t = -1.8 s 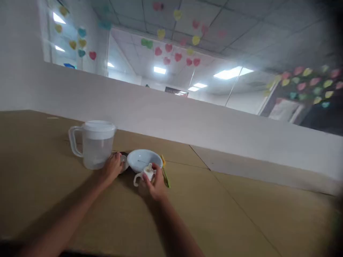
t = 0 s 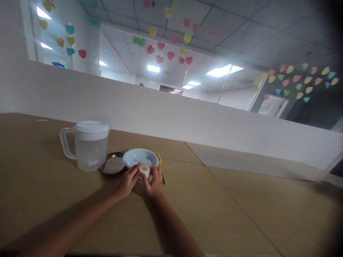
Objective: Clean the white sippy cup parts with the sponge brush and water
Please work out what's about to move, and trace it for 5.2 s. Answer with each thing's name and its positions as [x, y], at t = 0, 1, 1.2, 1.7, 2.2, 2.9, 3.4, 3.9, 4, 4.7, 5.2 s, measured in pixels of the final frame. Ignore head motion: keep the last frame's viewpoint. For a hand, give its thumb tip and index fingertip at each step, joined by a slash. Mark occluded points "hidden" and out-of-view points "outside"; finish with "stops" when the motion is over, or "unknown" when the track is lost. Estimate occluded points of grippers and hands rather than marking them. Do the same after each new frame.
clear dome cap: [145, 167] [145, 168] [146, 167] [146, 167] [163, 159] [152, 158] [149, 162] [147, 161] hidden hidden hidden
left hand: [140, 172]/[143, 164] [143, 181]/[143, 165] [142, 180]/[142, 165] [143, 182]/[144, 168] [145, 181]/[144, 169] stops
right hand: [143, 174]/[146, 167] [144, 173]/[148, 162] [143, 172]/[148, 163] [144, 172]/[149, 161] [158, 162]/[167, 156] [155, 161]/[155, 159] [151, 165]/[151, 160] [158, 159]/[152, 161] [157, 160]/[151, 165] [146, 174]/[147, 160] [152, 170]/[150, 160]

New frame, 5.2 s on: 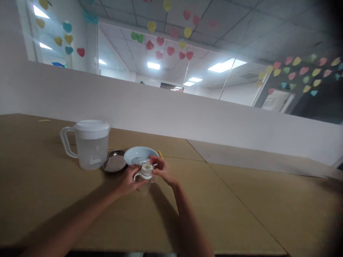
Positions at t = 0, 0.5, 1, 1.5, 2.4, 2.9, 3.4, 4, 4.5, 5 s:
white screw collar ring: [147, 169] [147, 169] [152, 161] [167, 153] [159, 156] [155, 158] [150, 160] [159, 158] [166, 157] [163, 159]
clear silicone nipple with straw: [148, 163] [148, 164] [153, 158] [173, 154] [161, 152] [157, 154] [152, 156] [163, 158] hidden hidden
right hand: [153, 168]/[151, 158] [148, 174]/[147, 161] [152, 167]/[150, 156] [169, 160]/[168, 148] [157, 157]/[157, 153] unknown

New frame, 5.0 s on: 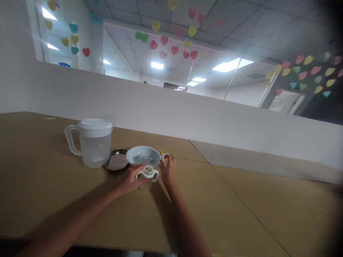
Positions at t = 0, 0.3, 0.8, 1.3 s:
white screw collar ring: [166, 158] [166, 158] [158, 161] [155, 161]
right hand: [162, 160]/[162, 158] [162, 162]/[159, 152] [155, 163]/[159, 157] [154, 163]/[156, 159]

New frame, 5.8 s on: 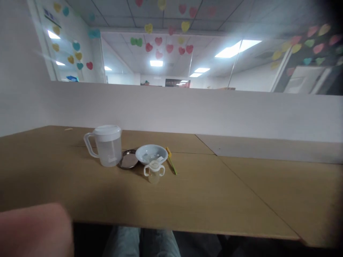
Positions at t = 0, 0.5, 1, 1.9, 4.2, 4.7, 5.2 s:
translucent lidded pitcher: [109, 146] [109, 146] [108, 144] [129, 141] [110, 145] stops

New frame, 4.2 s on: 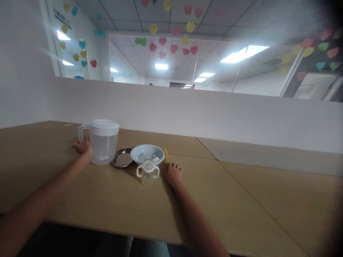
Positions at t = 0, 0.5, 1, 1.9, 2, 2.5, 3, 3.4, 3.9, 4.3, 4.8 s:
clear silicone nipple with straw: hidden hidden hidden hidden hidden [145, 155] [143, 153] [141, 151] [141, 147] [140, 146] [144, 148]
yellow sponge brush with green handle: [166, 158] [166, 158] [171, 157] [172, 150] [173, 151] [174, 150] [159, 148] [153, 151] [161, 150] [157, 153] [154, 152]
left hand: [91, 135]/[88, 135] [87, 140]/[84, 143] unknown
right hand: [166, 168]/[168, 167] [166, 168]/[168, 168] [175, 165]/[173, 167] [176, 160]/[172, 162] [176, 160]/[172, 162] [177, 159]/[172, 162] [166, 158]/[164, 159] [162, 161]/[161, 162] [169, 162]/[169, 166] [166, 162]/[167, 167] [163, 162]/[164, 164]

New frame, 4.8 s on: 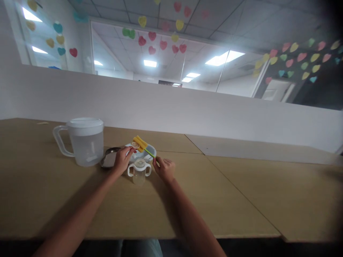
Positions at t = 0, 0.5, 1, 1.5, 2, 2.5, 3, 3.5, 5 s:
clear dome cap: [132, 155] [132, 155] [132, 155] [132, 155] [132, 155] [132, 155] [132, 154] [129, 149] [126, 152]
clear silicone nipple with straw: [135, 146] [132, 145] [123, 139] [114, 144] [114, 146] [115, 154] hidden hidden hidden
yellow sponge brush with green handle: [146, 149] [144, 149] [151, 145] [150, 145] [149, 147] [148, 148] [149, 148] [151, 147] [145, 155]
left hand: [134, 149]/[136, 152] [131, 148]/[131, 148] [123, 143]/[123, 144] [114, 145]/[114, 146] [113, 147]/[114, 147] [112, 155]/[114, 150] [136, 154]/[136, 151] [130, 149]/[130, 142] [130, 149]/[131, 146]

